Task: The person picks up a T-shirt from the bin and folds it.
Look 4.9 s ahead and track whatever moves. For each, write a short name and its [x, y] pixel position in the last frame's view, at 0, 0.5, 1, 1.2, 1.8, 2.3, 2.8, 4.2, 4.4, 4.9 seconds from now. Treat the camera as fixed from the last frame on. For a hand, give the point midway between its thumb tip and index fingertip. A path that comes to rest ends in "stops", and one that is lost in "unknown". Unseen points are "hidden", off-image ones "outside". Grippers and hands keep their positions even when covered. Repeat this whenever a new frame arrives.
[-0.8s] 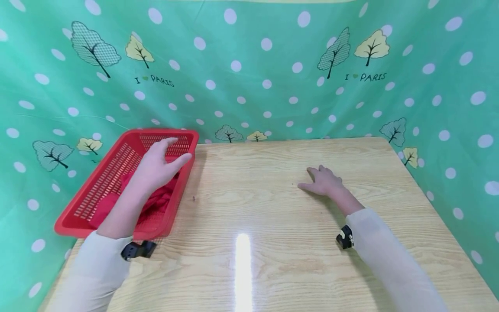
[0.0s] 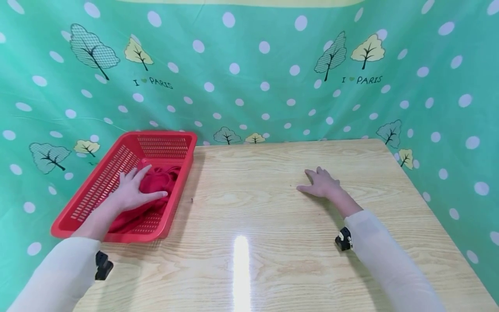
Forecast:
red T-shirt: [154, 184] [155, 190] [155, 188] [156, 188] [159, 184] [152, 171] [148, 134] [258, 170] [266, 177] [270, 185]
left hand: [151, 180] [154, 191] [150, 193] [150, 191] [149, 187] [137, 167] [131, 137] [245, 165] [254, 174] [262, 181]

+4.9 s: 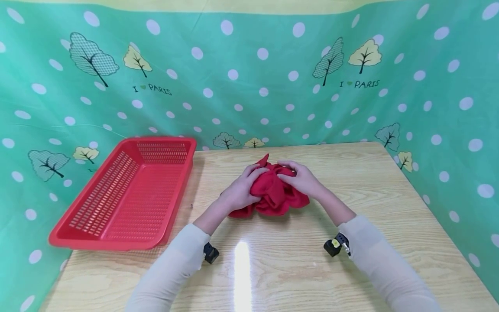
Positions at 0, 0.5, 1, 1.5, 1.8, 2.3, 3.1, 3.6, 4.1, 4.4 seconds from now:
red T-shirt: [270, 191] [271, 194] [273, 190] [275, 192] [274, 191] [278, 189] [290, 178] [276, 193] [275, 212] [273, 214]
left hand: [262, 185] [248, 186] [234, 172] [237, 166] [254, 157] [258, 161] [234, 167] [226, 154] [257, 188] [253, 195]
right hand: [276, 169] [295, 168] [311, 172] [308, 181] [289, 170] [289, 162] [324, 141] [291, 201] [290, 184] [297, 192]

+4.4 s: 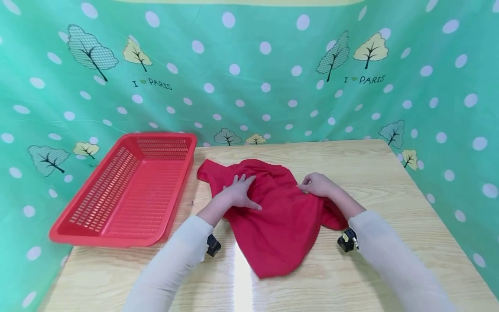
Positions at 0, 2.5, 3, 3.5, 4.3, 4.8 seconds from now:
red T-shirt: [274, 211] [276, 212] [291, 197] [291, 196] [287, 202] [286, 202]
left hand: [254, 192] [255, 182] [247, 183] [254, 172] [254, 165] [241, 172]
right hand: [299, 190] [328, 203] [357, 174] [332, 194] [330, 185] [327, 186]

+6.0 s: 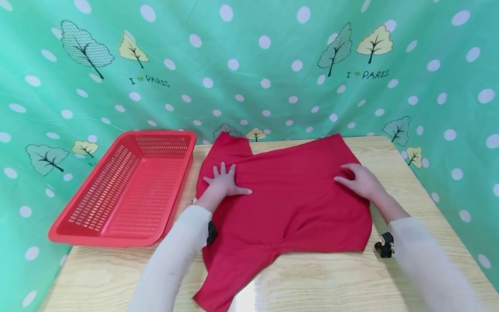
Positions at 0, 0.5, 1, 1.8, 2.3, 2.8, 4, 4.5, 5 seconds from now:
red T-shirt: [281, 201] [284, 196] [272, 192] [261, 195] [261, 195] [261, 194] [278, 198] [284, 196] [289, 202]
left hand: [238, 179] [287, 197] [303, 207] [299, 218] [302, 208] [297, 210] [361, 220] [318, 224] [259, 222]
right hand: [339, 173] [355, 179] [331, 164] [319, 199] [313, 198] [296, 185] [347, 166] [370, 186] [363, 176]

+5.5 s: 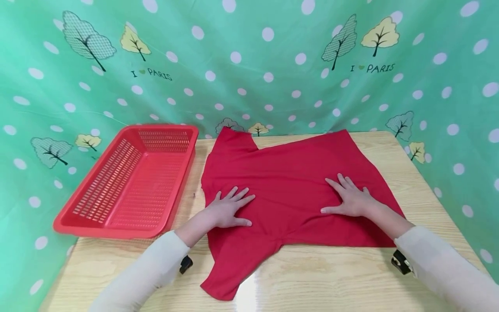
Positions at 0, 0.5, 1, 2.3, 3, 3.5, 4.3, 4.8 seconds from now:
red T-shirt: [287, 198] [287, 197] [287, 199] [290, 205] [288, 204] [287, 208] stops
left hand: [251, 212] [251, 255] [264, 284] [249, 185] [232, 156] [223, 157] [216, 156] [224, 155]
right hand: [324, 196] [324, 196] [324, 197] [347, 175] [333, 160] [349, 153] stops

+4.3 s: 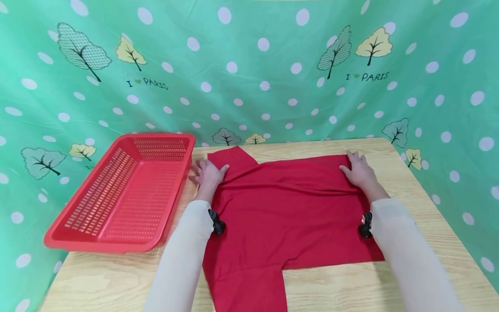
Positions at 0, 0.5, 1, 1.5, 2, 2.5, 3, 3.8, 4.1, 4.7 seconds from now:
left hand: [213, 164] [221, 163] [222, 151] [219, 127] [210, 118] [202, 118] [199, 126] [196, 141] [196, 151] [196, 184]
right hand: [344, 159] [343, 160] [343, 162] [343, 137] [346, 133] [360, 135] [363, 139] [372, 147] [374, 153] [378, 175]

